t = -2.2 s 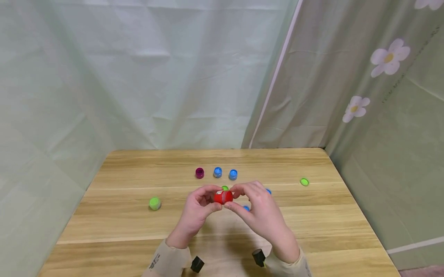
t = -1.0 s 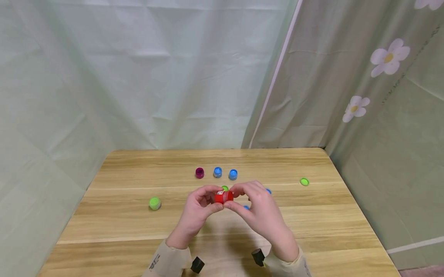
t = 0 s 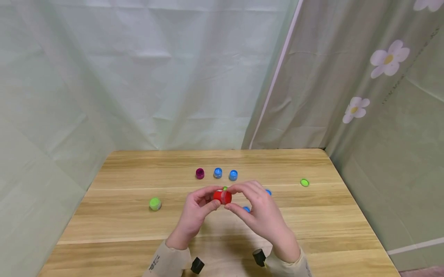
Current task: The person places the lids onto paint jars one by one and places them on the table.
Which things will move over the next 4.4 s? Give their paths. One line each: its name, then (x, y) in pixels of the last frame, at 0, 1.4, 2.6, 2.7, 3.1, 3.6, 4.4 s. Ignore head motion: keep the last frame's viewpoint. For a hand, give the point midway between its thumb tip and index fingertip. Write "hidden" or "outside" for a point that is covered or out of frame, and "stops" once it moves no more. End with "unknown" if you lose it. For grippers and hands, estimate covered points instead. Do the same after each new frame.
red paint jar: (218, 197) (218, 197) (219, 198) (219, 198) (219, 199) (221, 196) (205, 196)
red jar lid: (228, 198) (227, 198) (229, 196) (229, 196) (230, 197) (230, 195) (210, 193)
left hand: (214, 194) (212, 196) (215, 198) (216, 197) (216, 198) (216, 197) (200, 195)
right hand: (219, 200) (216, 200) (220, 198) (220, 197) (220, 197) (220, 196) (232, 188)

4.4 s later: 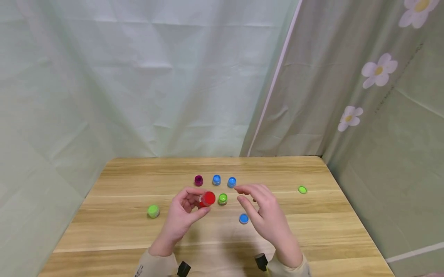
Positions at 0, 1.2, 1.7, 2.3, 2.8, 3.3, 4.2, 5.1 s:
red paint jar: (204, 202) (164, 207) (163, 211) stops
red jar lid: (209, 199) (164, 204) (163, 209) stops
green paint jar: (223, 199) (223, 199) (223, 199) (223, 199) (223, 199) (223, 199) (223, 198) (210, 184)
left hand: (199, 201) (158, 206) (158, 212) (158, 210) (169, 192) (209, 199) (217, 200) (207, 185)
right hand: (230, 194) (260, 203) (259, 205) (259, 205) (268, 199) (283, 192) (297, 184) (298, 184)

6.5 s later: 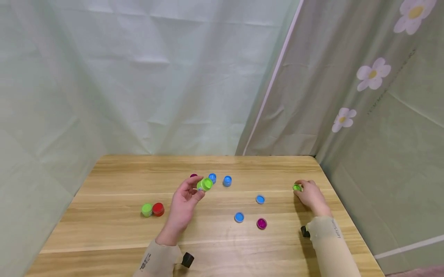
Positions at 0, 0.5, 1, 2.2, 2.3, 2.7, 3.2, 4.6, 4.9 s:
green paint jar: (205, 185) (206, 185) (212, 188) (219, 193) (219, 194) stops
green jar lid: (297, 188) (295, 182) (258, 173) (231, 190) (230, 192) (228, 194) stops
left hand: (195, 184) (197, 185) (202, 188) (210, 193) (210, 194) (211, 195) stops
right hand: (289, 187) (286, 179) (247, 172) (222, 192) (221, 193) stops

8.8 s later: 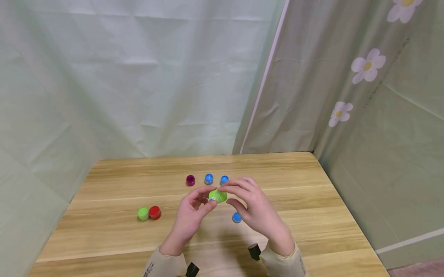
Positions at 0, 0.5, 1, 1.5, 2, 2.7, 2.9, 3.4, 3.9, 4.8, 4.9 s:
green jar lid: (222, 196) (222, 196) (223, 197) (223, 196) (221, 196) (221, 194) (221, 194) (223, 197) (222, 196) (219, 193) (215, 190)

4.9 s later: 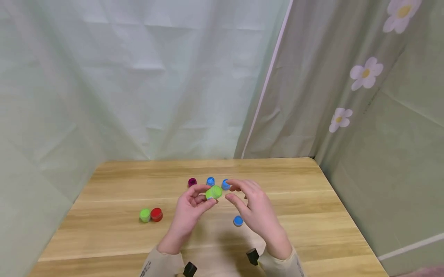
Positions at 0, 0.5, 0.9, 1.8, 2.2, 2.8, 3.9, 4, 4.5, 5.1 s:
green paint jar: (211, 194) (174, 196) (168, 207) stops
green jar lid: (216, 192) (175, 193) (169, 204) hidden hidden hidden hidden hidden (164, 205) (164, 205)
left hand: (206, 194) (171, 195) (164, 209) (178, 186) (185, 183) (186, 184) (191, 183) (191, 183) (191, 187) (192, 187)
right hand: (218, 189) (226, 190) (232, 196) (239, 198) (243, 198) (243, 198) (251, 218) (251, 222) (249, 231) (251, 229)

